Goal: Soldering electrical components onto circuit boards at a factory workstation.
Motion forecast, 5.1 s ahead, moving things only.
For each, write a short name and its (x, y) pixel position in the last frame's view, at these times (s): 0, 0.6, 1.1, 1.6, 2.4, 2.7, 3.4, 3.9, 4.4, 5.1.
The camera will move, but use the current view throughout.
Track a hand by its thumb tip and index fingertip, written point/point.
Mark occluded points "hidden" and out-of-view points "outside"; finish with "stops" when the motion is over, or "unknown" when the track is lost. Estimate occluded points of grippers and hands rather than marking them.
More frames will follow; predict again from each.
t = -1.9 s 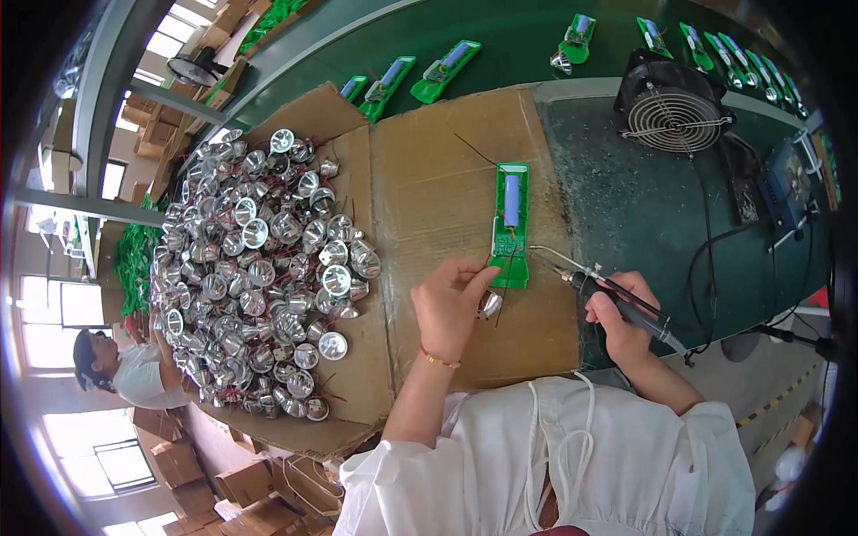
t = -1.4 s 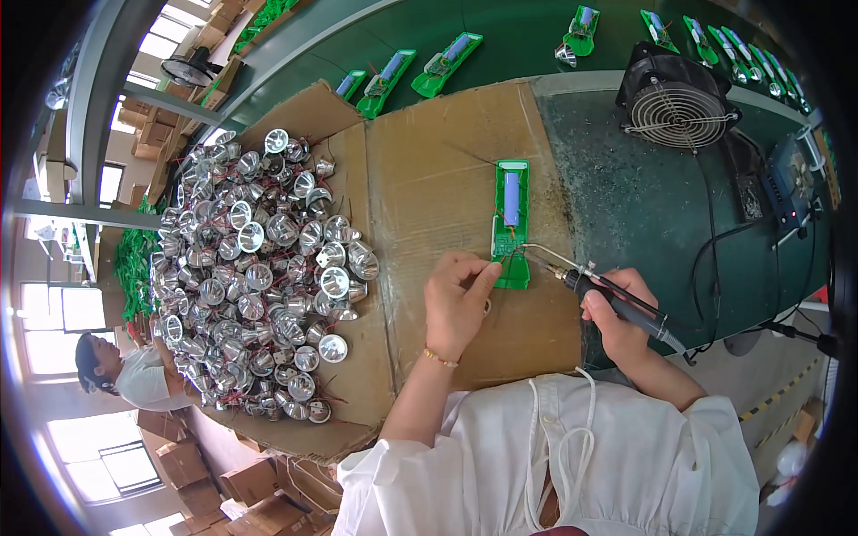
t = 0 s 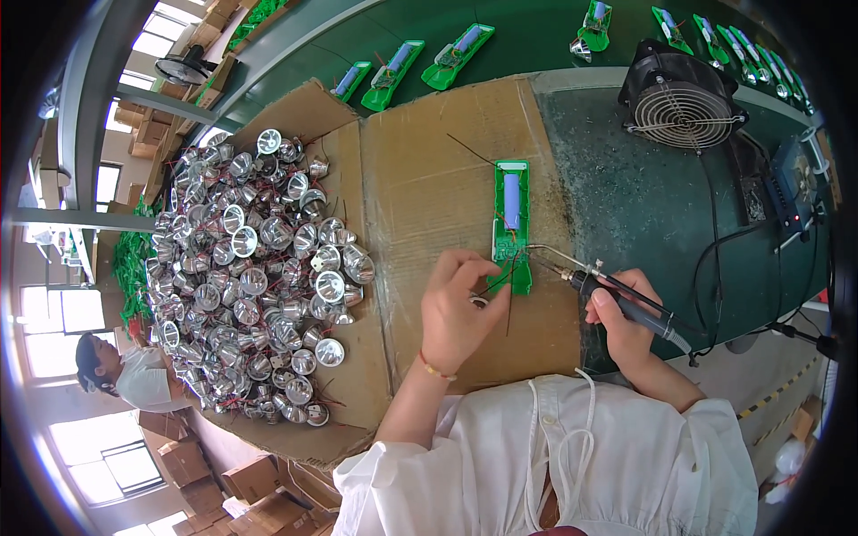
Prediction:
soldering iron: (625, 304) (610, 299) (615, 302) (643, 291) (653, 282) (650, 283) (654, 299) (619, 305) (613, 304) (630, 302)
green housing with battery and circuit board: (512, 225) (512, 225) (512, 225) (513, 219) (567, 28) stops
green housing with battery and circuit board: (457, 56) (457, 56) (457, 56) (457, 56) (500, 133) (509, 226) stops
silver reflector cup with wires: (479, 301) hidden hidden hidden (531, 49) stops
left hand: (500, 275)/(492, 268) (491, 263)/(484, 263) (490, 261)/(484, 264) (490, 266)/(482, 268) (511, 182)/(482, 175) (350, 250)/(333, 252) (316, 217)/(311, 216) (492, 270)/(487, 274) (499, 272)/(493, 276) (504, 277)/(496, 269)
right hand: (597, 289)/(603, 284) (581, 286)/(589, 281) (589, 287)/(597, 282) (621, 273)/(627, 270) (624, 263)/(628, 260) (624, 262)/(627, 258) (625, 276)/(630, 271) (593, 296)/(601, 282) (583, 295)/(592, 288) (600, 289)/(607, 280)

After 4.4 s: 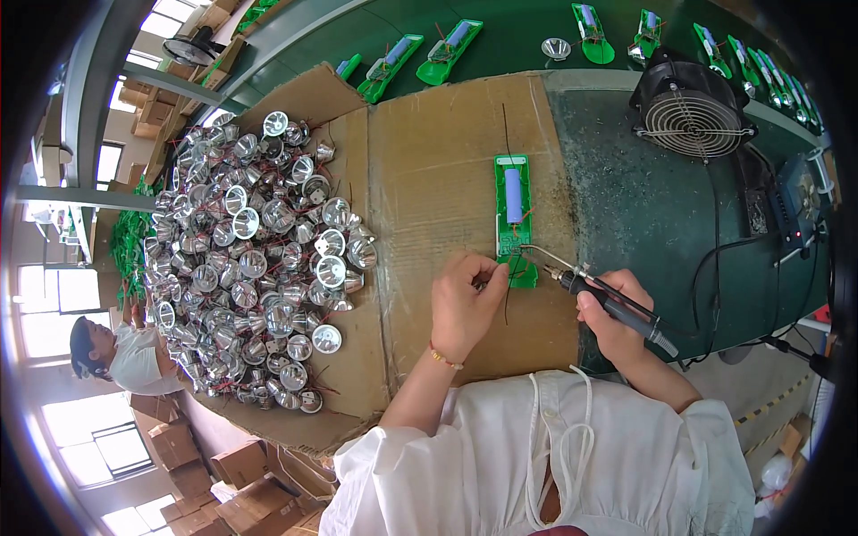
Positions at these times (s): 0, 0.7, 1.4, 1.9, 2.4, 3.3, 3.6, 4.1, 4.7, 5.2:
soldering iron: (613, 304) (630, 304) (608, 298) (626, 299) (647, 287) (658, 280) (661, 287) (633, 304) (627, 305) (625, 303)
green housing with battery and circuit board: (515, 220) (515, 220) (515, 220) (515, 220) (539, 103) (566, 23) stops
silver reflector cup with wires: (480, 283) hidden hidden hidden (530, 163) (533, 48) stops
left hand: (501, 266)/(494, 270) (506, 271)/(498, 263) (499, 253)/(490, 259) (499, 253)/(488, 260) (516, 132)/(498, 136) (366, 184)/(349, 167) (303, 161)/(299, 158) (499, 257)/(494, 264) (513, 271)/(506, 272) (514, 272)/(507, 272)
right hand: (583, 293)/(593, 287) (601, 288)/(609, 281) (580, 287)/(588, 281) (599, 283)/(605, 278) (621, 264)/(627, 262) (630, 255)/(631, 252) (635, 260)/(635, 256) (609, 289)/(616, 283) (600, 288)/(608, 284) (594, 287)/(603, 284)

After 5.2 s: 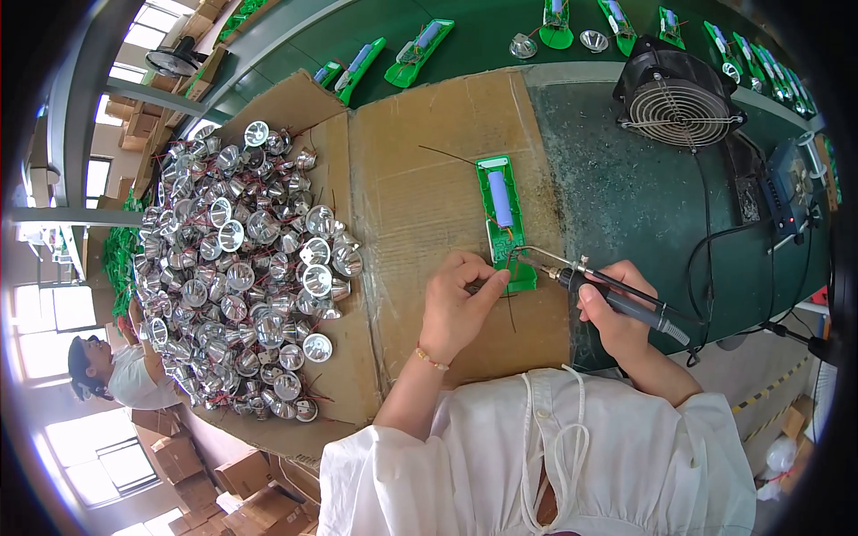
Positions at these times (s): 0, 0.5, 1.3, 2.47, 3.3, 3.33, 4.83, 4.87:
soldering iron: (615, 300) (629, 303) (632, 301) (609, 298) (639, 279) (641, 276) (639, 285) (636, 288)
green housing with battery and circuit board: (505, 222) (505, 222) (505, 222) (505, 222) (521, 150) (530, 123) (540, 3) (540, 3)
silver reflector cup with wires: hidden hidden hidden (495, 314) (525, 228) (524, 198) (497, 24) (497, 24)
silver reflector cup with wires: hidden hidden hidden hidden hidden hidden (441, 270) (451, 285)
left hand: (502, 273)/(495, 273) (502, 274)/(496, 276) (502, 272)/(494, 278) (501, 268)/(493, 274) (503, 204)/(497, 209) (506, 174)/(502, 180) (434, 221)/(431, 218) (442, 233)/(438, 229)
right hand: (583, 285)/(593, 282) (601, 282)/(607, 278) (606, 280)/(611, 277) (579, 283)/(588, 280) (615, 255)/(620, 253) (615, 254)/(621, 254) (609, 262)/(614, 259) (603, 267)/(609, 263)

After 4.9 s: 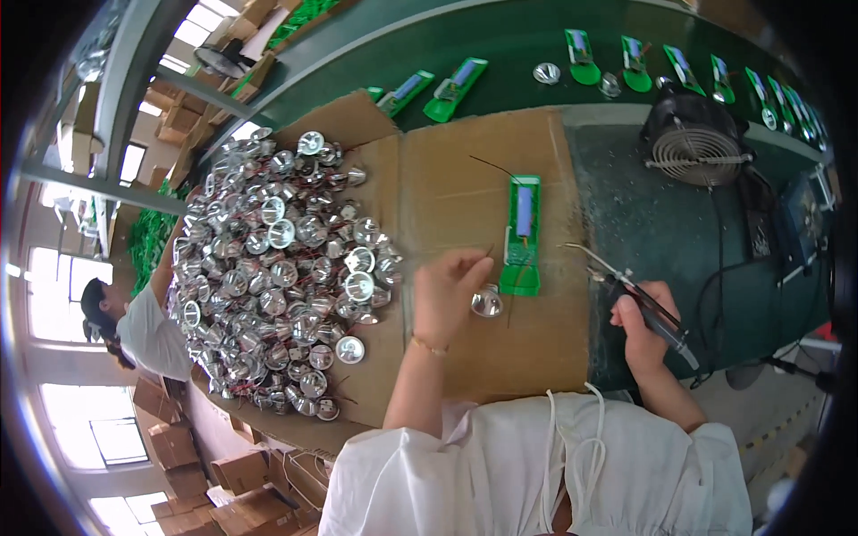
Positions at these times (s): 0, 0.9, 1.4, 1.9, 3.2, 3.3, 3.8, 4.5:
soldering iron: (653, 315) (616, 313) (626, 312) (615, 307) (616, 307) (616, 307) (614, 311) hidden
silver reflector cup with wires: (487, 303) (503, 310) (504, 308) (506, 306) hidden hidden hidden (501, 296)
left hand: (483, 254)/(480, 250) (511, 273)/(506, 272) (511, 273)/(506, 271) (508, 265)/(504, 269) (512, 264)/(504, 273) (512, 263)/(504, 272) (510, 264)/(504, 275) (514, 278)/(509, 265)
right hand: (625, 295)/(631, 292) (588, 297)/(598, 295) (600, 295)/(607, 293) (588, 290)/(595, 288) stops

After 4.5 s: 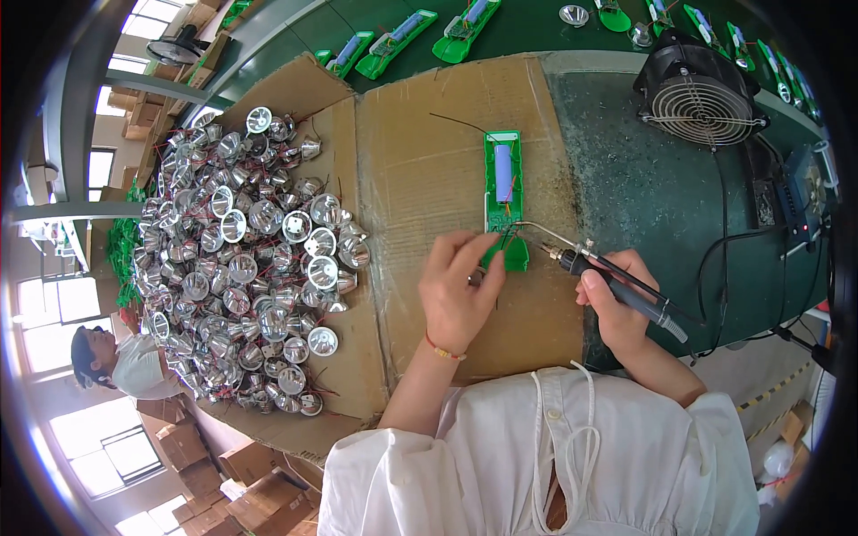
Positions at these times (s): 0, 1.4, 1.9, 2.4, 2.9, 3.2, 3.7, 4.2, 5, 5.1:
soldering iron: hidden (661, 279) (656, 280) (657, 269) (652, 273) (661, 277) (622, 276) (626, 274) (641, 274) (639, 276)
green housing with battery and circuit board: (504, 200) (530, 185) outside stops
green housing with battery and circuit board: (466, 29) (466, 29) (505, 6) (502, 151) (509, 190) stops
silver reflector cup with wires: (476, 277) (511, 274) (552, 11) stops
silver reflector cup with wires: hidden hidden hidden (307, 143) (347, 155) (370, 162) (485, 273) hidden hidden hidden
left hand: (492, 250)/(485, 235) (475, 241)/(472, 240) (520, 9)/outside (518, 194)/(466, 165) (314, 123)/(311, 132) (369, 137)/(372, 134) (486, 227)/(480, 231) (500, 232)/(495, 237) stops

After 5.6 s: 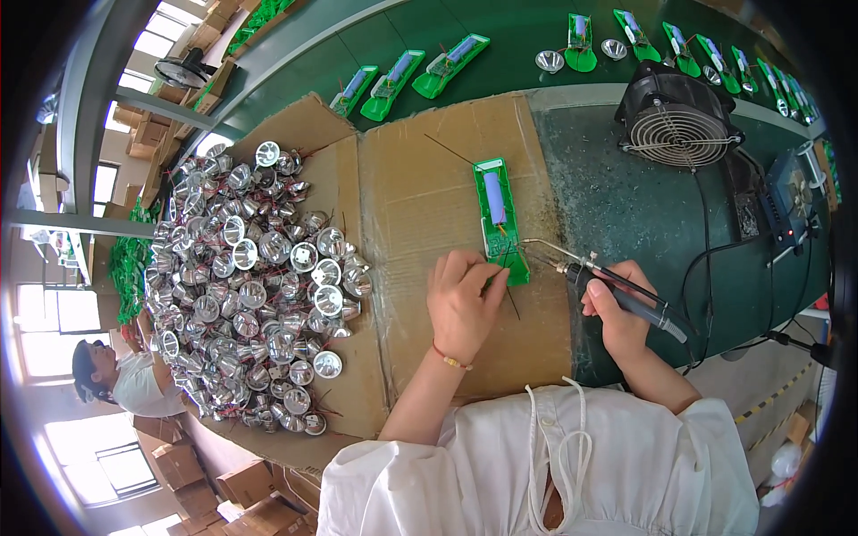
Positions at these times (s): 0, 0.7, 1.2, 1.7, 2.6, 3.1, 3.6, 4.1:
soldering iron: (623, 299) (604, 292) (623, 296) (645, 294) (651, 282) (652, 282) (617, 315) (607, 323)
green housing with battery and circuit board: (500, 221) (500, 221) (500, 221) (525, 133) (565, 46) stops
silver reflector cup with wires: hidden (487, 303) (499, 248) (508, 196) (531, 71) stops
silver reflector cup with wires: hidden hidden hidden hidden hidden hidden (470, 307) (482, 293)
left hand: (499, 270)/(494, 266) (491, 257)/(485, 262) (491, 256)/(483, 262) (513, 158)/(500, 164) (330, 203)/(299, 197) (285, 201)/(280, 202) (472, 282)/(467, 278) (501, 275)/(493, 280)
right hand: (592, 281)/(598, 278) (572, 276)/(580, 276) (596, 276)/(601, 273) (614, 272)/(622, 271) (627, 259)/(629, 257) (623, 254)/(626, 254) (588, 305)/(598, 296) (576, 309)/(587, 304)

